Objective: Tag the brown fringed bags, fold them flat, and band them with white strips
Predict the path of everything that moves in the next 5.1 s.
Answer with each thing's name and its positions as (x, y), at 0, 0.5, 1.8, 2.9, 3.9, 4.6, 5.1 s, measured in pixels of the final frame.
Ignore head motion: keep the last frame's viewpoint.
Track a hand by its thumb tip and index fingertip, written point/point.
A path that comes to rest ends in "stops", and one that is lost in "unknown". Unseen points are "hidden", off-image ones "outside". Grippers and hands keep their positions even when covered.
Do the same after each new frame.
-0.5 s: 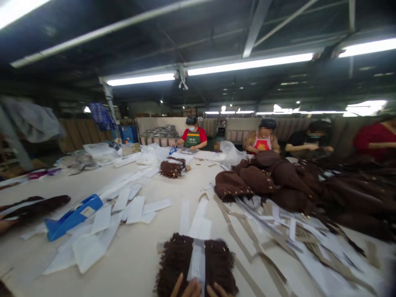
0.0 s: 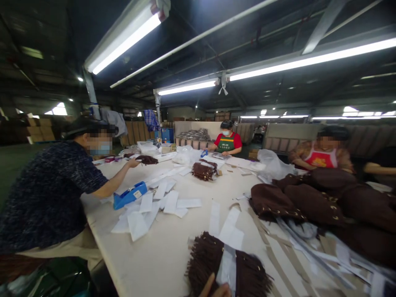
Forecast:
brown fringed bag with white band: (227, 273) (226, 271) (227, 269) (219, 279) (216, 244) (193, 209) (198, 213)

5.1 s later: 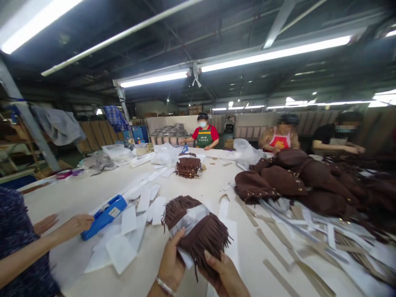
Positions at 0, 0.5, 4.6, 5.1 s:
brown fringed bag with white band: (196, 225) (194, 206) (178, 189) (178, 189)
brown fringed bucket bag: (283, 180) (283, 180) (283, 180) (274, 177)
left hand: (187, 231)/(188, 223) (180, 198)/(182, 196) unknown
right hand: (206, 255)/(204, 248) (201, 205)/(199, 207) (309, 215)/(305, 214) (284, 183)/(288, 184)

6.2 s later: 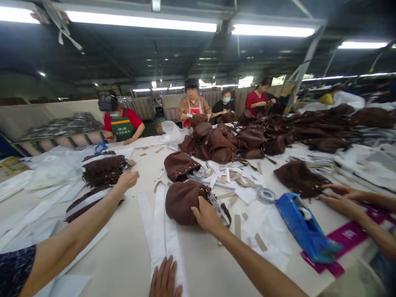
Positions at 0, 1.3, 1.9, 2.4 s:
brown fringed bucket bag: (187, 202) (183, 202) (190, 205) (215, 206)
left hand: (176, 279)/(179, 263) (177, 283)/(178, 260) (173, 262)/(174, 245) (178, 271)/(181, 257)
right hand: (194, 206)/(196, 201) (195, 191)/(195, 182) (209, 189)/(211, 180) (229, 205)/(233, 198)

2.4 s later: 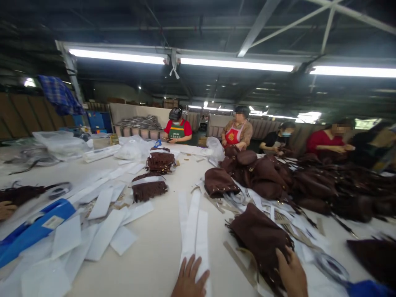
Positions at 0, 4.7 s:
brown fringed bucket bag: (261, 241) (241, 235)
left hand: (203, 286)/(211, 273) (202, 265)/(206, 247)
right hand: (278, 249)/(281, 245) (253, 227)/(247, 218)

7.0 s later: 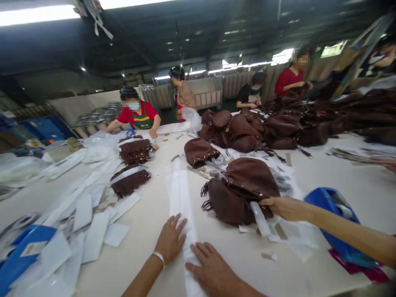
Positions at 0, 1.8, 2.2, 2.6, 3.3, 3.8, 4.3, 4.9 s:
brown fringed bag with wrapped straps: (252, 179) hidden (211, 137) (190, 193) (181, 213) (183, 220) (169, 223) (170, 224)
left hand: (183, 235)/(186, 220) (186, 234)/(184, 215) (182, 244)/(182, 226) (181, 264)/(186, 239) (156, 222)/(156, 210) (151, 222)/(159, 216) (150, 246)/(142, 233) (156, 235)/(155, 223)

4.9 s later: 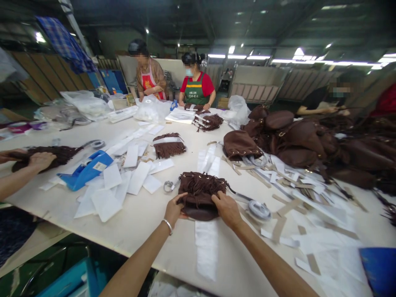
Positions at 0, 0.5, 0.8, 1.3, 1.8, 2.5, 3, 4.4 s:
left hand: (190, 198)/(188, 189) (185, 192)/(188, 182) (186, 195)/(187, 192) (181, 197)/(184, 190) (187, 199)/(188, 188) (188, 201)/(188, 188) (190, 201)/(190, 191) (219, 216)/(225, 202)
right hand: (218, 199)/(214, 198) (224, 197)/(214, 187) (221, 201)/(210, 190) (215, 205)/(201, 198) (196, 181)/(191, 178) (176, 168)/(181, 168) (199, 201)/(199, 189) (222, 194)/(221, 186)

